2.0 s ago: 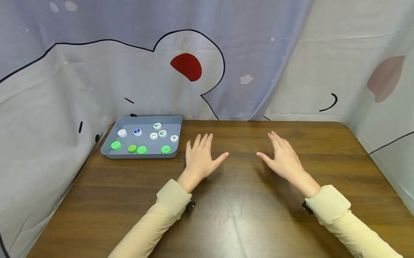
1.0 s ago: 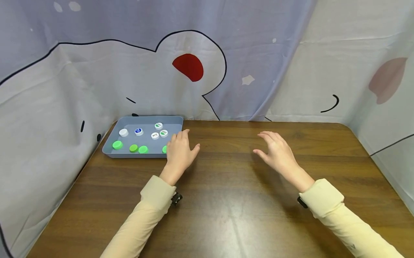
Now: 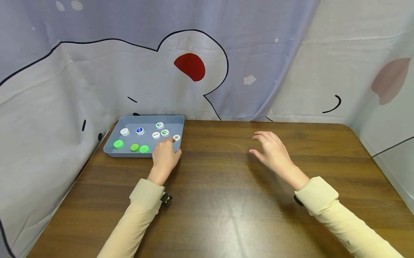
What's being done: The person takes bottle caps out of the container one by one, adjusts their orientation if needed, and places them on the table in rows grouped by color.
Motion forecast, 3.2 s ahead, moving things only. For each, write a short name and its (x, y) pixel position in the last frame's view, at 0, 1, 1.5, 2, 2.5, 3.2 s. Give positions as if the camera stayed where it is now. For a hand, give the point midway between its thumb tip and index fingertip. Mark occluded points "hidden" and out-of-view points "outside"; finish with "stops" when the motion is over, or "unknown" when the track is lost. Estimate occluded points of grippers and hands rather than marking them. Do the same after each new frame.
blue-gray plastic tray: (146, 136) (148, 137) (159, 139) (176, 142) (188, 144) (194, 146)
plain white bottle cap: (125, 132) (127, 132) (138, 134) (153, 136) (163, 138) (169, 139)
white bottle cap with blue logo: (140, 131) (143, 131) (153, 133) (168, 135) (179, 137) (185, 139)
left hand: (176, 145) (178, 151) (189, 155) (204, 160) (218, 165) (222, 169)
right hand: (249, 144) (246, 147) (244, 148) (236, 151) (226, 162) (225, 169)

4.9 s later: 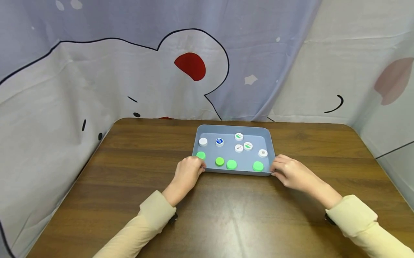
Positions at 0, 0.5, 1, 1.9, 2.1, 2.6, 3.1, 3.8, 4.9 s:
blue-gray plastic tray: (234, 149) (239, 150) (242, 149) stops
plain white bottle cap: (203, 142) (208, 142) (211, 141) (212, 141) (212, 141) (212, 141) (212, 141) (212, 141) hidden
white bottle cap with blue logo: (219, 142) (225, 142) stops
left hand: (203, 167) (208, 167) (212, 167) (215, 163) (216, 161) (214, 154) (213, 150) (213, 140) (214, 139)
right hand: (268, 172) (274, 172) (278, 172) (270, 168) (269, 167) (268, 166) (267, 167) (268, 172) (269, 173)

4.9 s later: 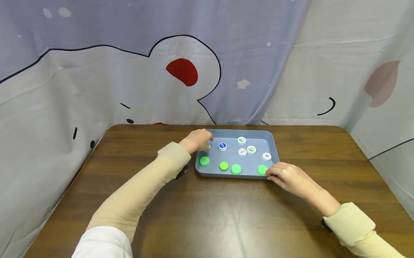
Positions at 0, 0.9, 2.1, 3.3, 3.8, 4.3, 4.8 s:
plain white bottle cap: hidden (209, 148) (208, 148) (210, 140) (211, 141) (214, 150) (217, 162)
left hand: (208, 143) (207, 144) (207, 146) (209, 140) (211, 142) (215, 150) (218, 162)

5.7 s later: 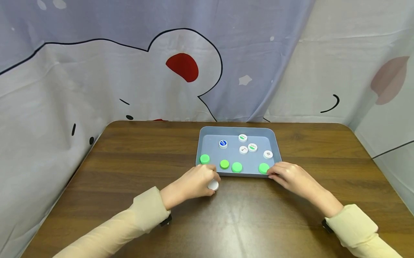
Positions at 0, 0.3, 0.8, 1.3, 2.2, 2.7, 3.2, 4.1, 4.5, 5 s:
left hand: (214, 185) (213, 190) (211, 191) (210, 191) (211, 190) (213, 181) (217, 169) (220, 151) (220, 144) (221, 139)

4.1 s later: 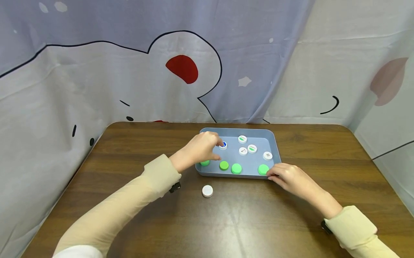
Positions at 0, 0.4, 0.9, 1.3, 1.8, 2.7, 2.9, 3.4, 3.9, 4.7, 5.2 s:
left hand: (219, 152) (220, 145) (221, 140) (221, 139) (222, 140) (223, 146) (222, 147) (223, 147) (223, 147) (223, 147) (224, 142)

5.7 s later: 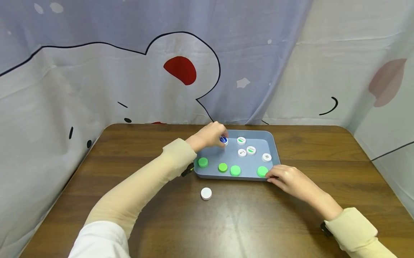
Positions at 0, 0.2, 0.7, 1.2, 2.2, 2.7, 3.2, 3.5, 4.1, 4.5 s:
white bottle cap with blue logo: (224, 140) (227, 143) (233, 154) (233, 173) (225, 193) stops
left hand: (224, 142) (227, 143) (233, 156) (233, 174) (224, 194) (221, 197) (222, 197) (222, 196) (223, 195) (226, 180)

